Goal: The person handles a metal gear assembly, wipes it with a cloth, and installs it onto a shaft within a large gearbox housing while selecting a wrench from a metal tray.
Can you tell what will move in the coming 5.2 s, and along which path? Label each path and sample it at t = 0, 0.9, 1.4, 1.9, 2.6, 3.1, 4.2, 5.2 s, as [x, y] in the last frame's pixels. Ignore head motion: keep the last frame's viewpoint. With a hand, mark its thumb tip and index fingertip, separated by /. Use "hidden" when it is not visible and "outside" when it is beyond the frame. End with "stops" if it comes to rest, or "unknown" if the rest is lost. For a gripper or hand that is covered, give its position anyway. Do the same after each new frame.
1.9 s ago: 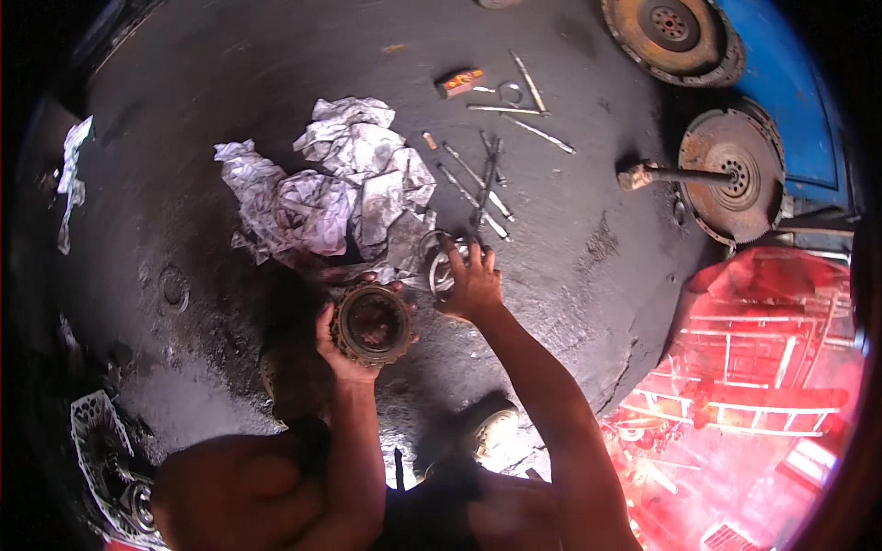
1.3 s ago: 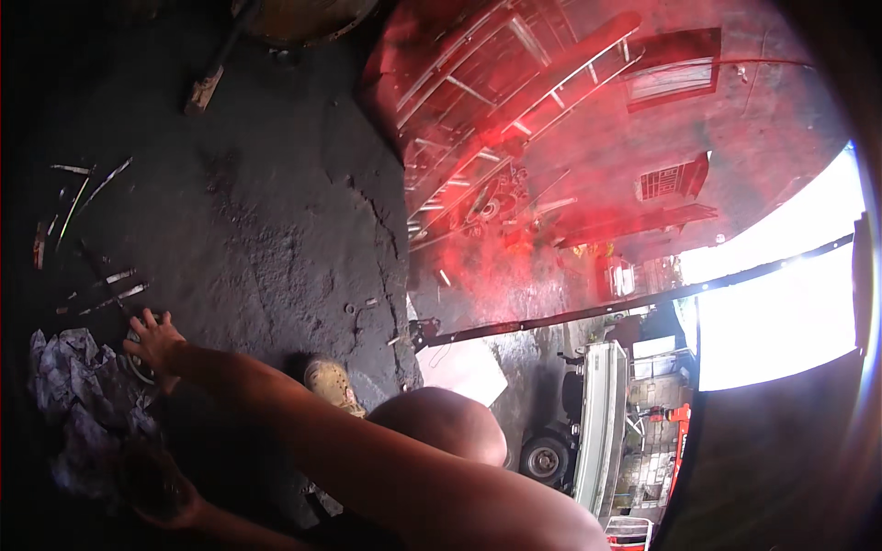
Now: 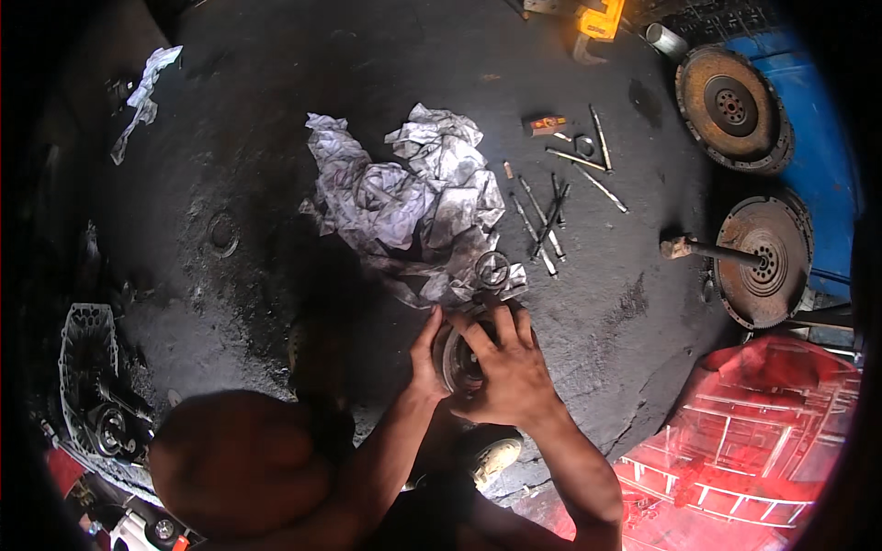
round metal gear hub: [449, 355] [437, 352] [439, 345] [449, 348] [460, 334] [453, 347] [472, 336] [459, 337]
wide shiny metal gear ring: [471, 355] [453, 348] [455, 344] [466, 346] [484, 341] [469, 346] [472, 336] [459, 337]
left hand: [424, 306]/[476, 303] [393, 307]/[450, 294] [404, 307]/[468, 299] [412, 314]/[468, 304] [422, 295]/[475, 288] [418, 305]/[473, 294] [458, 305]/[474, 295] [427, 296]/[448, 304]
right hand: [465, 395]/[455, 315] [432, 388]/[426, 308] [441, 381]/[442, 302] [436, 379]/[455, 303] [459, 375]/[481, 295] [441, 376]/[456, 292] [525, 306]/[494, 311] [471, 327]/[471, 318]

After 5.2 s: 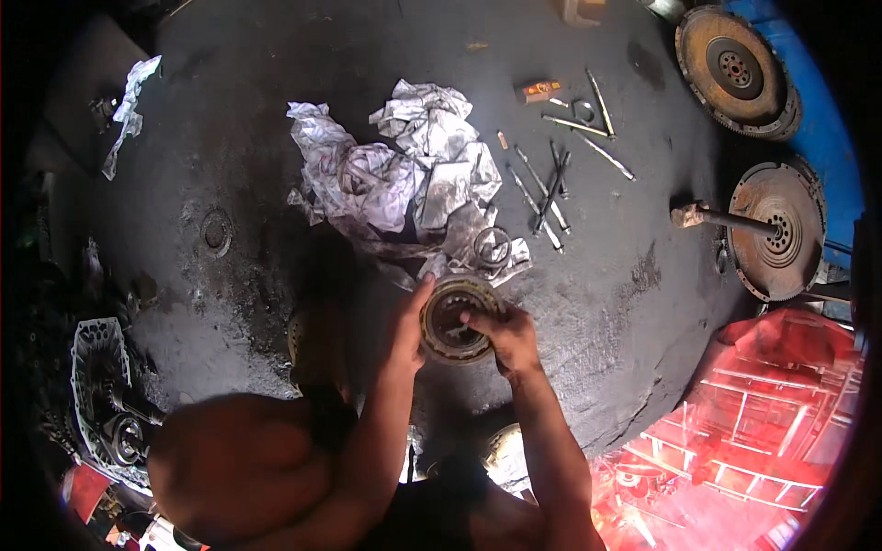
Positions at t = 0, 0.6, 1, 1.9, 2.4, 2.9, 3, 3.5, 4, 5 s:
round metal gear hub: [460, 320] [570, 253] [628, 252] [625, 234] stops
wide shiny metal gear ring: [460, 320] [569, 253] [628, 252] [625, 235] stops
thin metal spacer ring: [492, 247] [492, 247] [492, 247] [492, 247] [481, 241] [561, 236] [582, 240] [592, 192] stops
grease-stained white rag: [455, 227] [455, 227] [455, 227] [455, 227] [455, 227] [465, 237] [471, 235] [466, 238] [479, 229] [480, 234]
left hand: [425, 278]/[449, 285] [407, 263]/[413, 258] [409, 267]/[411, 264] [444, 271]/[441, 268] [440, 271]/[438, 266] [460, 245]/[446, 214] [464, 253]/[465, 215] [480, 218]/[468, 207] [480, 232]/[485, 218] [477, 289]/[537, 241]
right hand: [472, 309]/[472, 298] [570, 259]/[586, 250] [634, 262]/[642, 234] [622, 231]/[634, 207] [481, 251]/[480, 226] [569, 240]/[570, 239] [598, 237]/[598, 238] [492, 256]/[498, 234] [513, 251]/[504, 243] [519, 258]/[492, 246]

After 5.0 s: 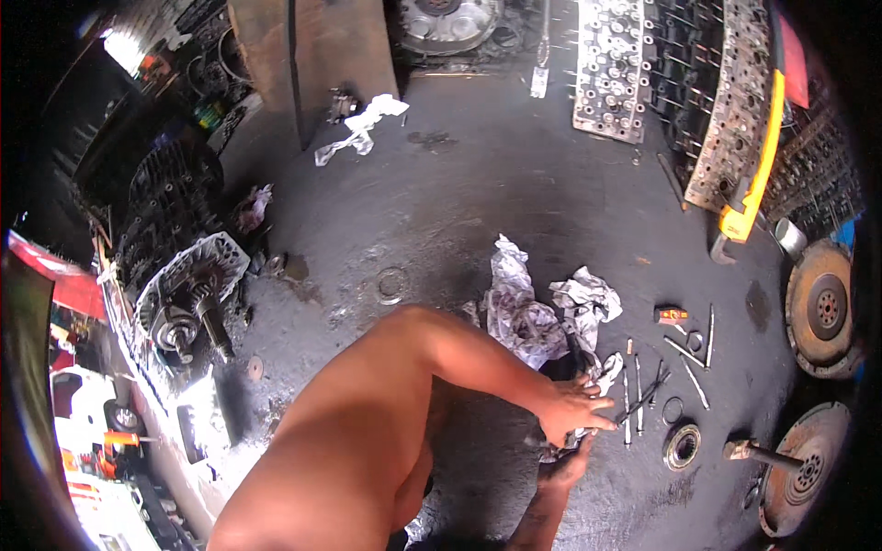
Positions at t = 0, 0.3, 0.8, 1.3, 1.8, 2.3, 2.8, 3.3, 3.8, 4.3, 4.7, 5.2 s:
grease-stained white rag: [579, 406] [542, 430] [572, 436] [569, 401] [586, 405] [580, 410] [504, 382] [504, 382] hidden hidden hidden hidden
notched metal lock nut: hidden hidden hidden hidden hidden [282, 262] [282, 262] [282, 262] [282, 262] [282, 262] [295, 264] [274, 322]
left hand: [557, 442]/[616, 427] [566, 450]/[626, 452] [572, 392]/[614, 367] [530, 402]/[552, 378] [419, 530]/[415, 497] [356, 494]/[359, 465] [294, 393]/[299, 372] [225, 430]/[223, 405] [206, 444]/[201, 416] [203, 459]/[194, 423] [211, 483]/[206, 459] [221, 496]/[212, 469]
right hand: [596, 436]/[581, 420] [593, 428]/[574, 414] [592, 450]/[590, 439] [559, 452]/[557, 430] [602, 437]/[599, 424] [597, 416]/[598, 385] [340, 452]/[340, 412] [257, 422]/[261, 386] [261, 431]/[252, 401] [303, 275]/[300, 270] [298, 270]/[300, 262] [286, 303]/[286, 310]

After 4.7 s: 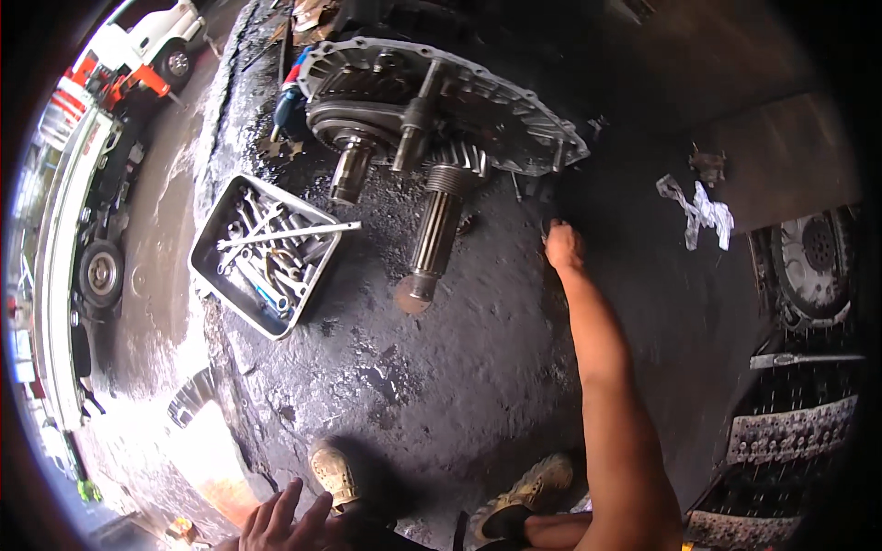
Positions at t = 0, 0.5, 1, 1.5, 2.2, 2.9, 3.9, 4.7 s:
notched metal lock nut: [551, 229] [513, 311] [508, 362] [496, 388] [534, 415] [689, 263] stops
left hand: outside/[334, 512] outside/[317, 504] outside/[337, 514] outside/[327, 512] [344, 550]/[324, 495] unknown
right hand: [544, 233]/[552, 227] [538, 303]/[524, 301] [532, 357]/[509, 335] [525, 382]/[508, 374] [545, 410]/[541, 402] [592, 379]/[592, 372] [433, 233]/[423, 228] [419, 230]/[428, 234]

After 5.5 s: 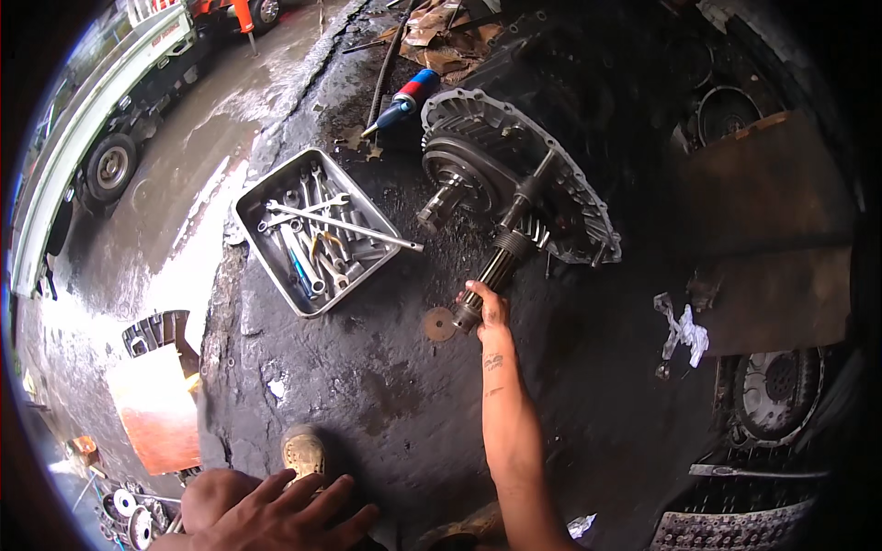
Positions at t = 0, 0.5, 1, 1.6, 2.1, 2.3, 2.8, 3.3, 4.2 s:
left hand: outside/[375, 510] [297, 532]/[326, 500] [273, 505]/[314, 487] [322, 479]/[338, 438] [450, 220]/[425, 192] [450, 214]/[434, 201] [450, 217]/[433, 209] [448, 216]/[432, 208] [503, 200]/[520, 175]
right hand: [467, 283]/[471, 284] [465, 279]/[469, 284] [463, 281]/[470, 288] [456, 283]/[490, 288] [458, 289]/[494, 292] [462, 292]/[500, 293] stops

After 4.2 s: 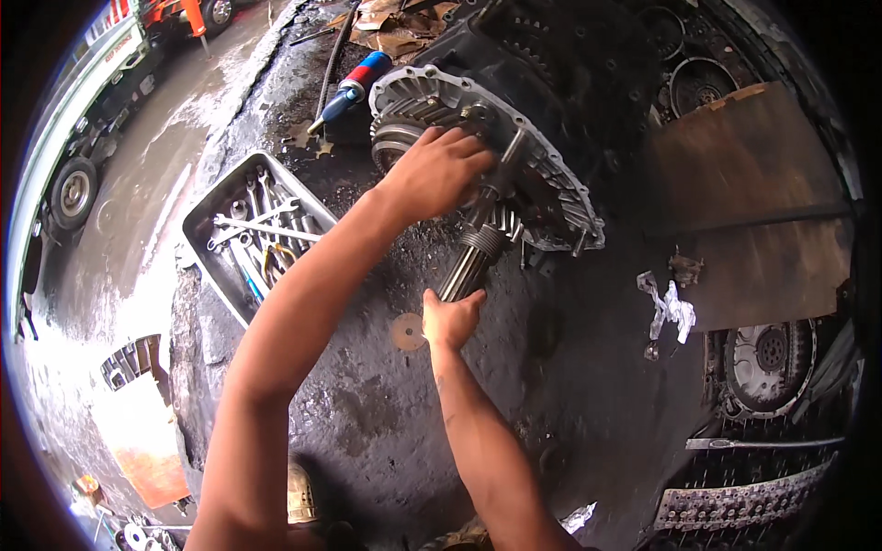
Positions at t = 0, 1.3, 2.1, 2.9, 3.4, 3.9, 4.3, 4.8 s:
metal tray of tools: [258, 237] [258, 237] [258, 237] [263, 247] [271, 251] [269, 257] [258, 253] [258, 253]
long steel wrench handle: [283, 230] [283, 230] [283, 230] [283, 230] [283, 230] [283, 230] [283, 230] [233, 295]
left hand: [468, 191]/[486, 161] [484, 170]/[506, 156] [460, 153]/[462, 151] [288, 340]/[272, 327] [286, 353]/[286, 349] [254, 365]/[258, 359] [228, 287]/[233, 273] [232, 240]/[239, 228]
right hand: [432, 291]/[476, 291] [433, 318]/[467, 295] [560, 483]/[562, 469] [493, 453]/[490, 433] [290, 290]/[292, 269] [292, 308]/[292, 288] [288, 301]/[286, 272] [308, 342]/[300, 314]

